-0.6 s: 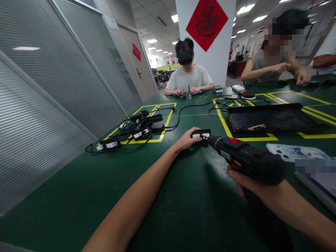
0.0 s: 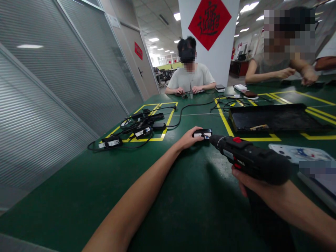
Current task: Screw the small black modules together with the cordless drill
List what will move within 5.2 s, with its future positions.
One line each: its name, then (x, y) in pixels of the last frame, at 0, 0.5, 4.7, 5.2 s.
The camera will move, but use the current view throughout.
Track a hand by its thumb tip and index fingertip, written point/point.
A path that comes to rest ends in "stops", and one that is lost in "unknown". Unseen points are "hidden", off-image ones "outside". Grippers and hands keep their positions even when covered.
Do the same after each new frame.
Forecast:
right hand: (233, 170)/(245, 191) (233, 169)/(238, 180) (233, 173)/(235, 184) (233, 173)/(233, 179)

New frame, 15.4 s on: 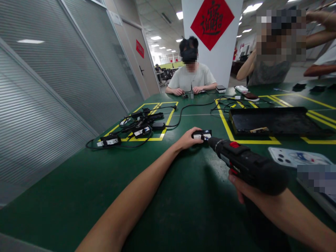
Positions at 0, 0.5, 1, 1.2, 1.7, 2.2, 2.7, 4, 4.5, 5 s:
right hand: (232, 178)/(229, 163) (227, 174)/(230, 154) (232, 177)/(228, 170) (232, 177)/(230, 183) (231, 175)/(229, 178) (232, 174)/(240, 191) (233, 174)/(237, 188) unknown

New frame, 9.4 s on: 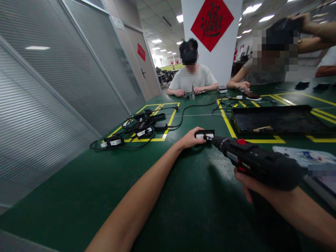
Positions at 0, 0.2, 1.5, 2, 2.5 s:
right hand: (236, 172)/(239, 180) (235, 174)/(244, 186) (236, 172)/(236, 176) (235, 171)/(236, 171) (234, 173)/(234, 171)

